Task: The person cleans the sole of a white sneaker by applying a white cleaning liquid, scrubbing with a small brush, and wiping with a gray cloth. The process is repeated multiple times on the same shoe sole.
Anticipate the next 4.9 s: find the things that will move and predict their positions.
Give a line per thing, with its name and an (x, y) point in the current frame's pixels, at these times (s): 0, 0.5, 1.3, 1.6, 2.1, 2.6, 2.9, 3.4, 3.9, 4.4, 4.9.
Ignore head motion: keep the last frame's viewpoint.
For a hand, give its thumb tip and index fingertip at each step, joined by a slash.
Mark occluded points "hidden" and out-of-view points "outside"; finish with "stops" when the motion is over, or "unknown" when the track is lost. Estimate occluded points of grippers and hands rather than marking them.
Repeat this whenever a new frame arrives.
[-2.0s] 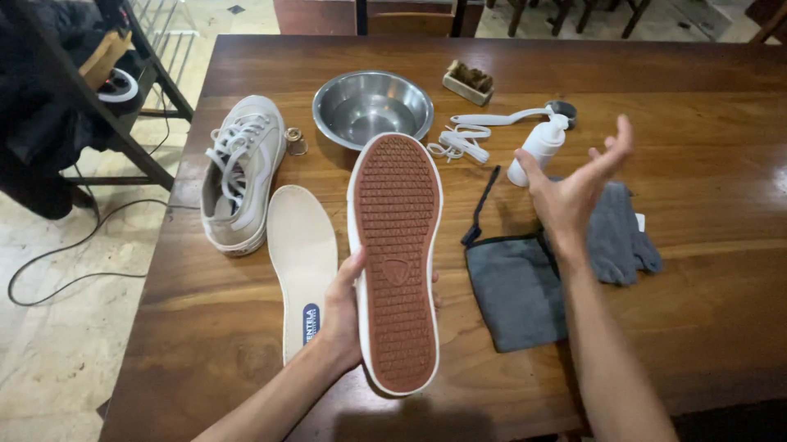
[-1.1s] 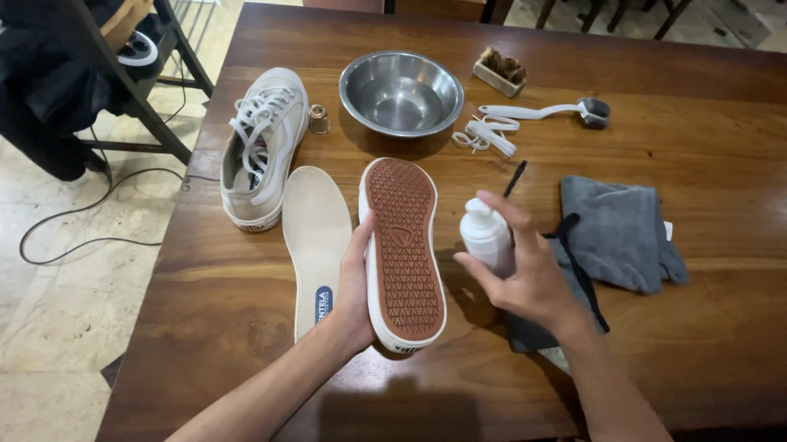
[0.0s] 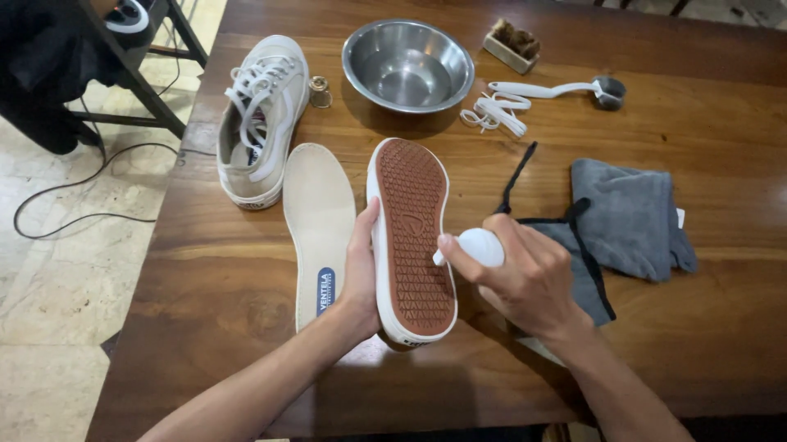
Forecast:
white sneaker with brown sole: (412, 239) (417, 239) (410, 245) (414, 244) (417, 250) (432, 252) (439, 254) (442, 261) (446, 265) (454, 273) (450, 266)
white pump bottle: (477, 249) (440, 267) (596, 147) (586, 149) stops
small black brush: (513, 180) (513, 180) (513, 180) (513, 180) (528, 178) (458, 315) (484, 300) (505, 306) (477, 313) (457, 324) (469, 340)
left hand: (377, 199)/(427, 208) (377, 200)/(430, 205) (377, 211)/(430, 216) (378, 212)/(431, 215) (388, 215)/(433, 230) (402, 216)/(451, 246) (414, 227)/(465, 240) (416, 229)/(470, 253) (426, 239)/(459, 311) (433, 240)/(484, 251) (425, 232)/(473, 267)
right hand: (477, 249)/(441, 241) (447, 265)/(420, 259) (572, 144)/(648, 111) (570, 155)/(569, 165) (541, 180)/(519, 166) (451, 324)/(442, 317) (457, 302)/(472, 296) (470, 288)/(498, 301) (448, 300)/(480, 331) (459, 241)/(486, 275) (432, 354)/(464, 369)

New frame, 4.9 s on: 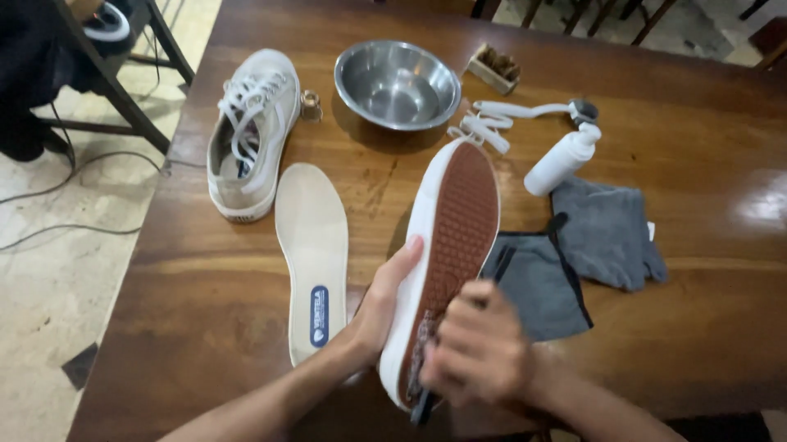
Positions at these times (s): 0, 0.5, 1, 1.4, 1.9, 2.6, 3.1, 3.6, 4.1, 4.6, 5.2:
white sneaker with brown sole: (440, 270) (424, 268) (421, 287) (424, 285) (420, 292) (423, 297) (430, 292) (425, 282) (419, 267) (406, 264) (410, 255)
small black brush: (461, 338) (473, 339) (437, 85) (429, 87) (467, 105) (469, 284) (461, 308) (442, 330) (460, 345) (460, 346) (454, 327)
left hand: (416, 237)/(461, 271) (393, 225)/(450, 264) (386, 235)/(442, 259) (393, 238)/(454, 268) (389, 240)/(449, 271) (394, 248)/(454, 253) (397, 250)/(406, 334) (399, 247)/(436, 290) (381, 231)/(430, 267) (397, 215)/(434, 259) (378, 224)/(432, 254)
right hand: (426, 352)/(456, 366) (445, 340)/(480, 369) (443, 89)/(438, 88) (436, 91)/(423, 90) (474, 114)/(452, 108) (434, 265)/(464, 297) (421, 311)/(439, 330) (399, 368)/(415, 367) (417, 350)/(453, 375) (419, 352)/(444, 378) (422, 327)/(449, 353)

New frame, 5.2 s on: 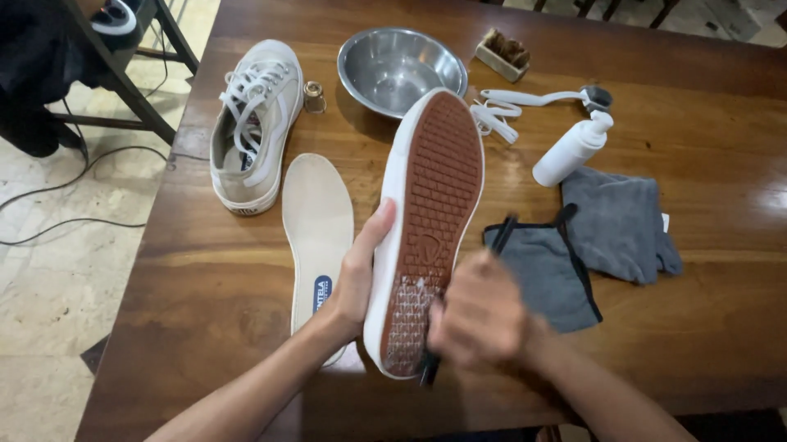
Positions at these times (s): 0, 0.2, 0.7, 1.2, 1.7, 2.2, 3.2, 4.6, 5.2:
white sneaker with brown sole: (422, 233) (416, 233) (420, 242) (439, 258) (442, 264) (437, 258) (410, 222) (394, 212) (404, 218)
small black brush: (466, 303) (481, 295) (497, 250) (472, 270) (454, 309) (470, 280) (458, 293) (469, 297) (453, 308)
left hand: (390, 201)/(444, 233) (375, 195)/(435, 233) (407, 183)/(445, 239) (428, 218)/(449, 280) (453, 212)/(460, 262) (438, 206)/(463, 261) (374, 183)/(423, 200) (361, 187)/(405, 191) (375, 194)/(422, 186)
right hand: (435, 302)/(461, 329) (465, 308)/(459, 321) (469, 231)/(481, 265) (439, 258)/(457, 291) (421, 313)/(438, 338) (430, 264)/(443, 267) (418, 294)/(429, 323) (423, 297)/(449, 330) (407, 308)/(433, 336)

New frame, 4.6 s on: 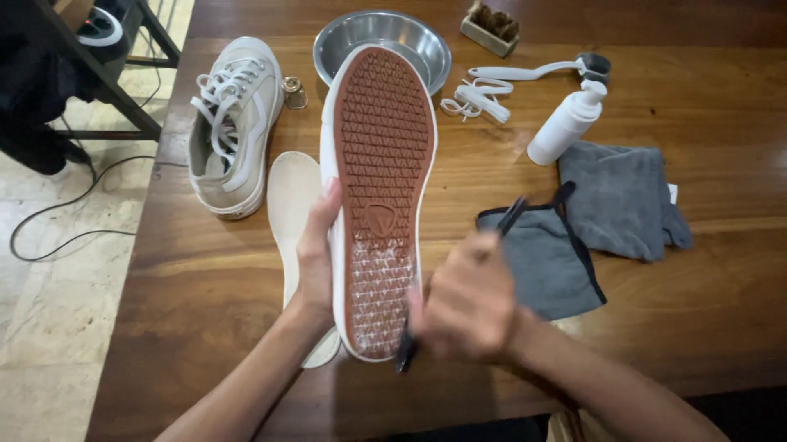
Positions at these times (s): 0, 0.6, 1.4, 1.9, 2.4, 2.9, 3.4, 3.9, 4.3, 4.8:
white sneaker with brown sole: (376, 204) (386, 210) (417, 238) (423, 240) (406, 219) (377, 204) (391, 208) (397, 210) (380, 199) (385, 205)
small black brush: (457, 287) (443, 299) (467, 257) (466, 242) (445, 306) (468, 242) (453, 257) (471, 238) (472, 228) (469, 228)
left hand: (339, 181)/(386, 181) (352, 187)/(404, 175) (415, 210)/(437, 222) (422, 219)/(432, 229) (404, 210)/(418, 207) (346, 181)/(398, 177) (386, 196)/(415, 200) (397, 205)/(409, 204) (381, 229)/(382, 184) (395, 232)/(384, 186)
right hand: (409, 290)/(440, 321) (394, 303)/(425, 329) (418, 240)/(424, 268) (417, 233)/(424, 248) (398, 316)/(418, 338) (434, 223)/(453, 259) (413, 244)/(434, 284) (441, 217)/(458, 254) (449, 198)/(458, 245) (446, 195)/(455, 245)

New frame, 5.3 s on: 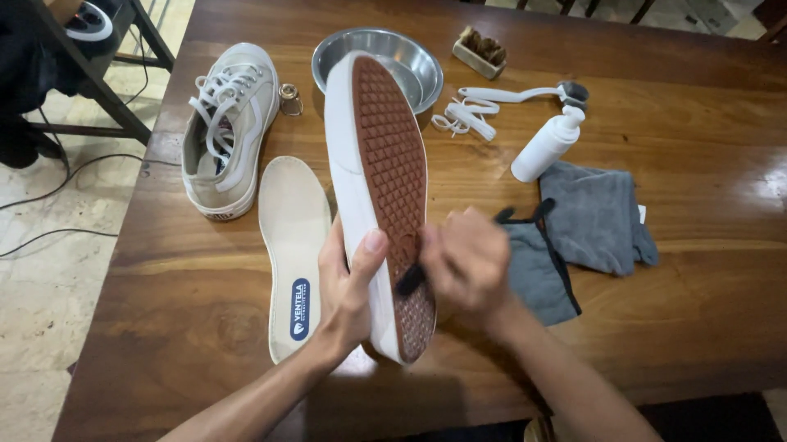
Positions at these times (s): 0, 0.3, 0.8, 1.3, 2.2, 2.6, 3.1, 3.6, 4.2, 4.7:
white sneaker with brown sole: (382, 209) (377, 210) (395, 224) (376, 216) (362, 216) (374, 221) (377, 238) (372, 229) (389, 243) (411, 260)
small black brush: (450, 254) (452, 243) (445, 257) (476, 234) (438, 308) (443, 316) (467, 258) (454, 273) (469, 252) (430, 265)
left hand: (388, 234)/(370, 192) (377, 229)/(371, 192) (393, 218)/(406, 200) (367, 207)/(389, 192) (328, 177)/(381, 200) (345, 191)/(382, 194) (360, 193)/(399, 203) (363, 191)/(406, 213) (371, 199)/(417, 233) (405, 213)/(411, 280)
right hand: (424, 225)/(437, 267) (423, 215)/(440, 257) (399, 230)/(425, 276) (434, 209)/(458, 244) (400, 327)/(378, 320) (403, 323)/(368, 328) (427, 255)/(409, 248) (410, 299)/(403, 297) (415, 281)/(446, 296) (387, 300)/(394, 314)

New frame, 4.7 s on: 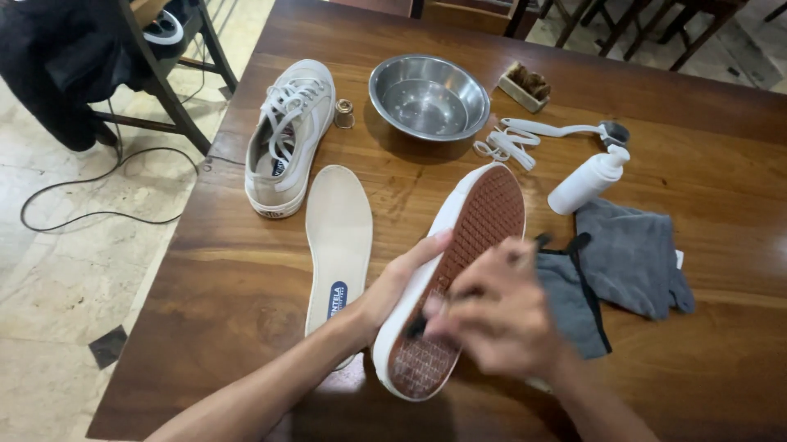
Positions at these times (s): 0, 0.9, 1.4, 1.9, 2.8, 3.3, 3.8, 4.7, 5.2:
white sneaker with brown sole: (449, 280) (437, 259) (434, 248) (433, 253) (442, 258) (440, 254) (436, 249) (460, 283) (438, 256)
small black brush: (472, 287) (458, 324) (509, 284) (500, 312) (524, 268) (482, 322) (523, 269) (493, 294) (591, 271)
left hand: (448, 234)/(447, 300) (430, 220)/(459, 261) (416, 209)/(458, 249) (419, 212)/(459, 245) (428, 220)/(471, 257) (423, 210)/(457, 261) (417, 211)/(463, 239) (455, 247)/(476, 292) (424, 214)/(468, 246)
right hand: (427, 316)/(432, 330) (416, 356)/(418, 357) (463, 300)/(485, 326) (455, 352)/(459, 366) (474, 297)/(477, 286) (434, 364)/(432, 357) (472, 293)/(470, 283) (453, 315)/(438, 306) (557, 299)/(591, 255)

